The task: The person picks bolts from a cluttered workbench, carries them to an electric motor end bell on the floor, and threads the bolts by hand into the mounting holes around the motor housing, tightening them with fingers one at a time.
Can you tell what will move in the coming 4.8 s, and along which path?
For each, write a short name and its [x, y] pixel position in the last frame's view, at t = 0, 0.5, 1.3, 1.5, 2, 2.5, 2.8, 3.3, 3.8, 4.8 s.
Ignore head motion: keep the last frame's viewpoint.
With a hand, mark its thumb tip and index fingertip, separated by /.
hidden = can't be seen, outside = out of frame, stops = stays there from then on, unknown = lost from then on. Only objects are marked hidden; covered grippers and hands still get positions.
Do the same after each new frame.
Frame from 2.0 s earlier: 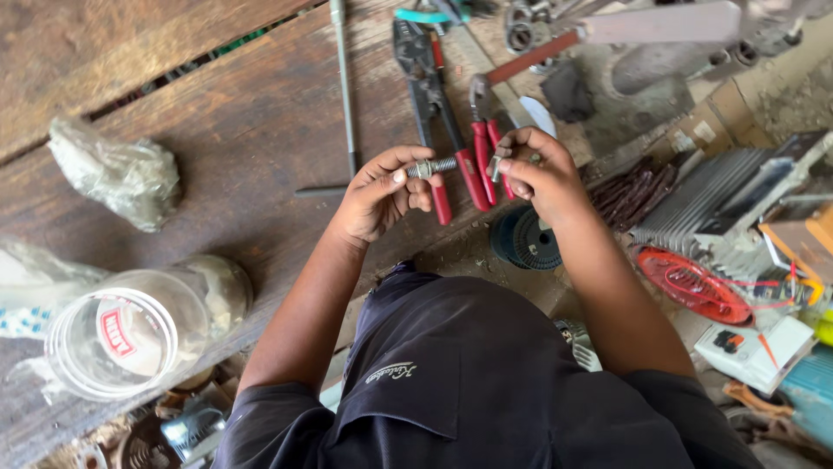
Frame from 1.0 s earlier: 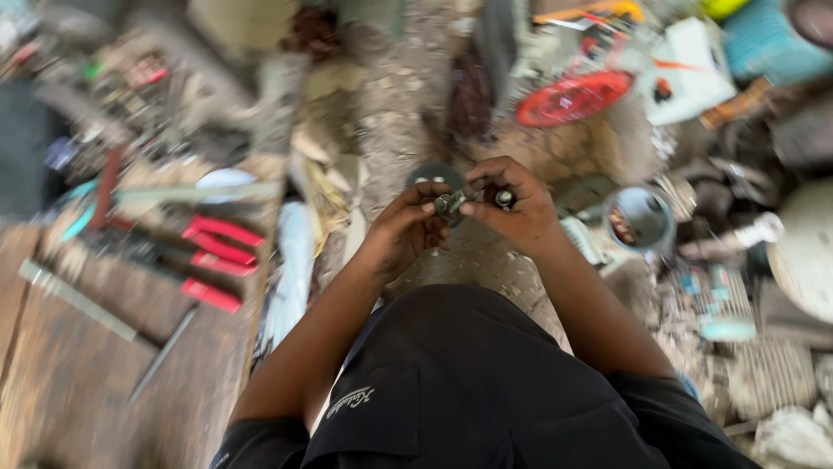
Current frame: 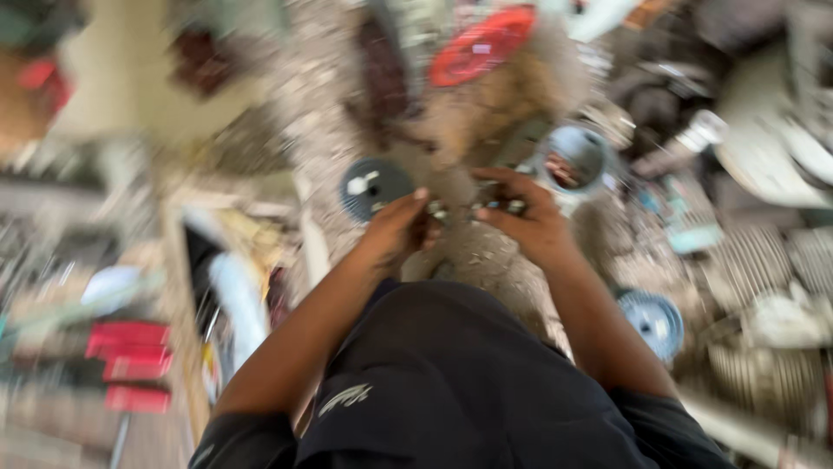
bunch of steel bolts: [433, 211] [297, 254] [127, 355] [127, 368] [113, 384] [109, 375] [114, 369] [195, 307] [408, 241] [502, 182]
steel hex bolt: [515, 206] [308, 233] hidden hidden hidden hidden [154, 293] [266, 258] [464, 258] [545, 267]
steel hex bolt: hidden hidden hidden hidden [81, 285] [125, 303] [142, 326] [242, 276] [436, 245] hidden
teal-handled pliers: outside outside outside outside outside [11, 328] [11, 328] [11, 328] [11, 328] hidden
left hand: [422, 190]/[439, 206] [267, 243]/[293, 240] [116, 355]/[119, 336] [117, 367]/[111, 350] [115, 384]/[101, 369] [113, 375]/[99, 360] [120, 369]/[104, 352] [202, 314]/[195, 285] [412, 253]/[423, 227] [504, 197]/[504, 199]
right hand: [482, 216]/[482, 180] [297, 256]/[268, 240] [103, 319]/[87, 309] [78, 302]/[70, 295] [75, 295]/[74, 286] [132, 291]/[132, 286] [154, 315]/[151, 311] [256, 281]/[248, 266] [446, 260]/[441, 226] [534, 257]/[541, 253]

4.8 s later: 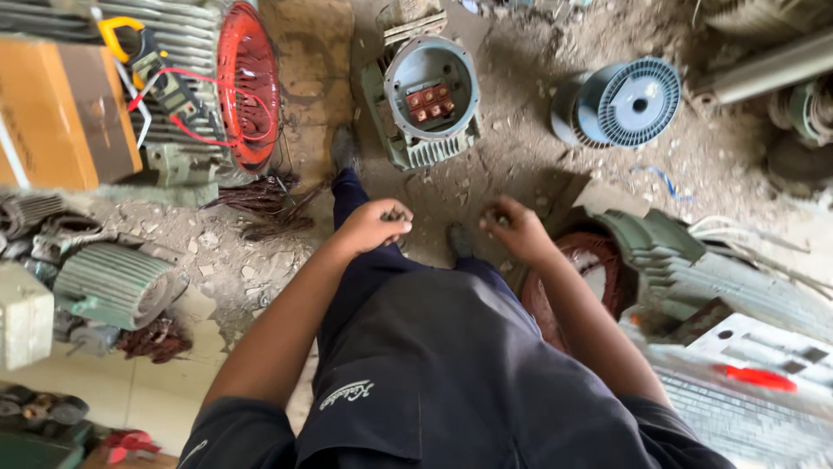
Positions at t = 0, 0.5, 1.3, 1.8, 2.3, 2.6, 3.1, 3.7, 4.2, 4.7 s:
bunch of steel bolts: [394, 218] [404, 211] [414, 204] [414, 190] [414, 175] [410, 173] [401, 156] [412, 155] stops
steel hex bolt: [501, 220] [492, 196] [481, 168] [472, 167] [464, 169] [459, 170] [449, 172] [453, 167] [448, 169] [456, 162]
steel hex bolt: hidden hidden hidden [466, 161] [455, 179] [435, 168] [431, 162] [431, 157] [433, 160] [427, 154]
left hand: [411, 228]/[412, 221] [340, 250]/[342, 249] [414, 207]/[416, 205] [408, 201]/[410, 199] [428, 168]/[433, 171] [416, 165]/[429, 161] [400, 147]/[420, 147] [417, 147]/[432, 143] [422, 163]/[435, 153] [419, 157]/[435, 144]
right hand: [485, 225]/[486, 212] [432, 312]/[423, 303] [469, 163]/[472, 160] [463, 162]/[467, 158] [461, 174]/[462, 170] [442, 172]/[438, 159] [432, 170]/[435, 156] [435, 165]/[440, 152] [467, 156]/[442, 153] [452, 167]/[456, 152]

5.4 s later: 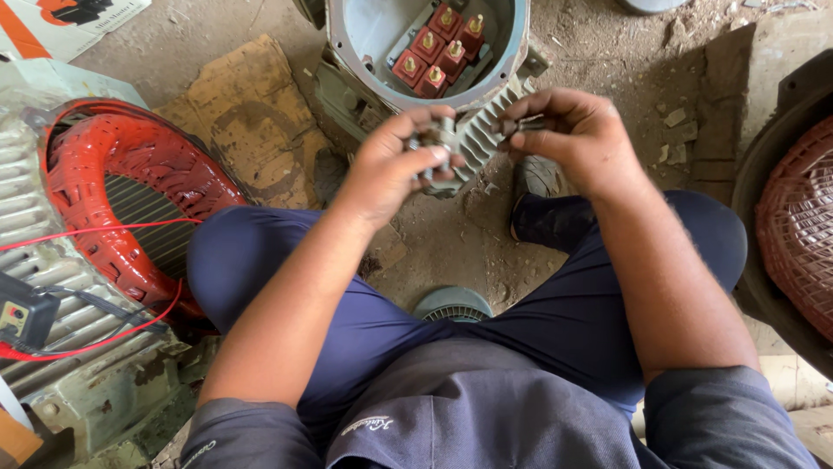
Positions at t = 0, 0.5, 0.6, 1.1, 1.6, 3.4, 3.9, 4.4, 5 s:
bunch of steel bolts: [429, 143] [354, 122] [363, 129] [393, 143] [397, 123] hidden hidden hidden hidden
steel hex bolt: [523, 125] [556, 111] [570, 104] [536, 141] [495, 149] [466, 125] [467, 116] [469, 106] [475, 99]
steel hex bolt: [446, 135] [370, 113] [380, 121] [409, 137] [413, 118] hidden hidden hidden hidden
left hand: [441, 151]/[449, 110] [366, 124]/[362, 90] [376, 131]/[369, 99] [409, 147]/[401, 118] [416, 130]/[408, 100] unknown
right hand: [518, 139]/[514, 114] [551, 122]/[566, 98] [561, 129]/[566, 91] [538, 143]/[544, 119] [486, 153]/[490, 145] [473, 120]/[485, 113] [466, 119]/[482, 115] [459, 115]/[482, 115] [462, 112]/[484, 111]

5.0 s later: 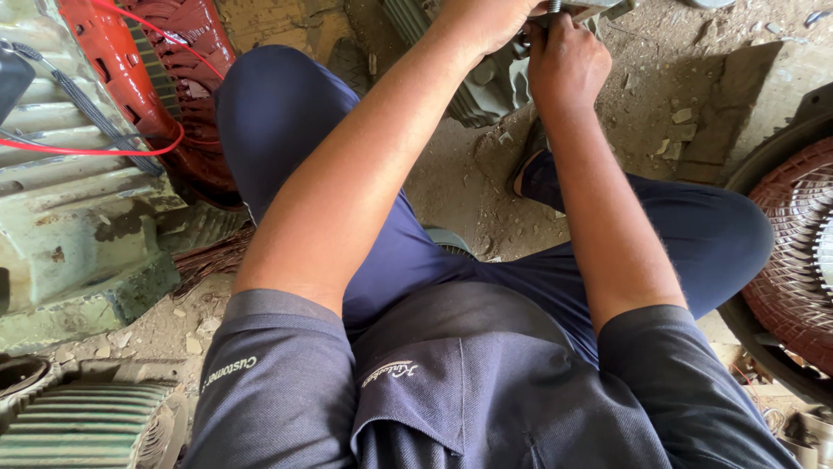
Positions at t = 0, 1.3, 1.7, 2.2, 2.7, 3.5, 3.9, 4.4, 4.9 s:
bunch of steel bolts: hidden [544, 10] [548, 47] [548, 65] [493, 12] hidden hidden hidden outside
steel hex bolt: hidden [572, 10] [579, 49] [575, 76] outside outside [606, 11] outside outside
motor housing with round terminal box: [495, 78] [495, 78] [495, 78] [495, 78] [495, 78] outside outside outside outside
right hand: [534, 24]/[555, 31] [579, 38]/[601, 6] [567, 67]/[591, 6] [581, 58]/[602, 17] outside outside [610, 16]/outside outside outside

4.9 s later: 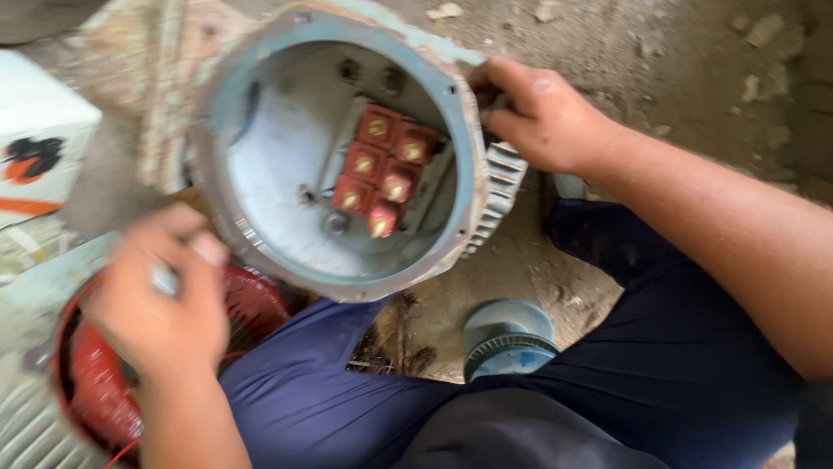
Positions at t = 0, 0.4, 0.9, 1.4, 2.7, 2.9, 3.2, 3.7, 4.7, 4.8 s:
bunch of steel bolts: [163, 278] [84, 130] [79, 141] [87, 146] [79, 157] [79, 157] [78, 152] hidden hidden hidden
motor housing with round terminal box: [341, 154] [339, 146] [321, 163] [324, 160] [322, 160] [320, 158] [324, 158] [334, 155] stops
left hand: [218, 248]/[194, 243] [113, 103]/[111, 103] [124, 134]/[111, 126] [121, 140]/[109, 137] [119, 148]/[103, 149] [118, 145]/[108, 146] [119, 138]/[95, 131] [440, 290]/[394, 263] [431, 286]/[399, 266] [434, 293]/[396, 260]
right hand: [488, 115]/[476, 87] [501, 116]/[501, 120] [474, 150]/[490, 143] [473, 141]/[494, 138] [479, 139]/[487, 152] [477, 142]/[491, 148] [477, 144]/[488, 144] [478, 144]/[489, 139] [481, 128]/[488, 115] [490, 100]/[490, 95]

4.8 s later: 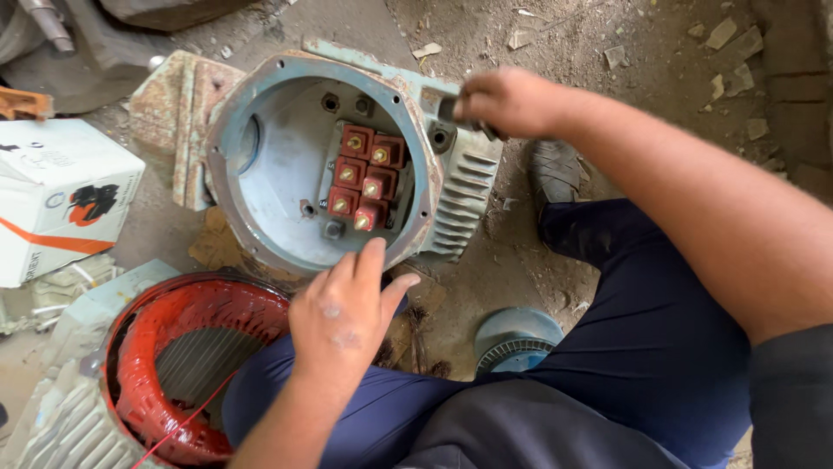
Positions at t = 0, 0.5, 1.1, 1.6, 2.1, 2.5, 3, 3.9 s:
motor housing with round terminal box: [319, 167] [324, 160] [326, 159] [326, 155] [326, 151] [325, 145] [328, 153] [330, 155]
left hand: [412, 279]/[376, 251] [397, 265]/[373, 248] [397, 263]/[373, 248] [395, 254]/[373, 242] [396, 248]/[372, 239] stops
right hand: [457, 116]/[460, 113] [454, 134]/[435, 114] [446, 143]/[437, 129] [447, 125]/[436, 116] [449, 114]/[439, 102] [451, 112]/[439, 98] [445, 113]/[440, 95] [437, 110]/[444, 97]

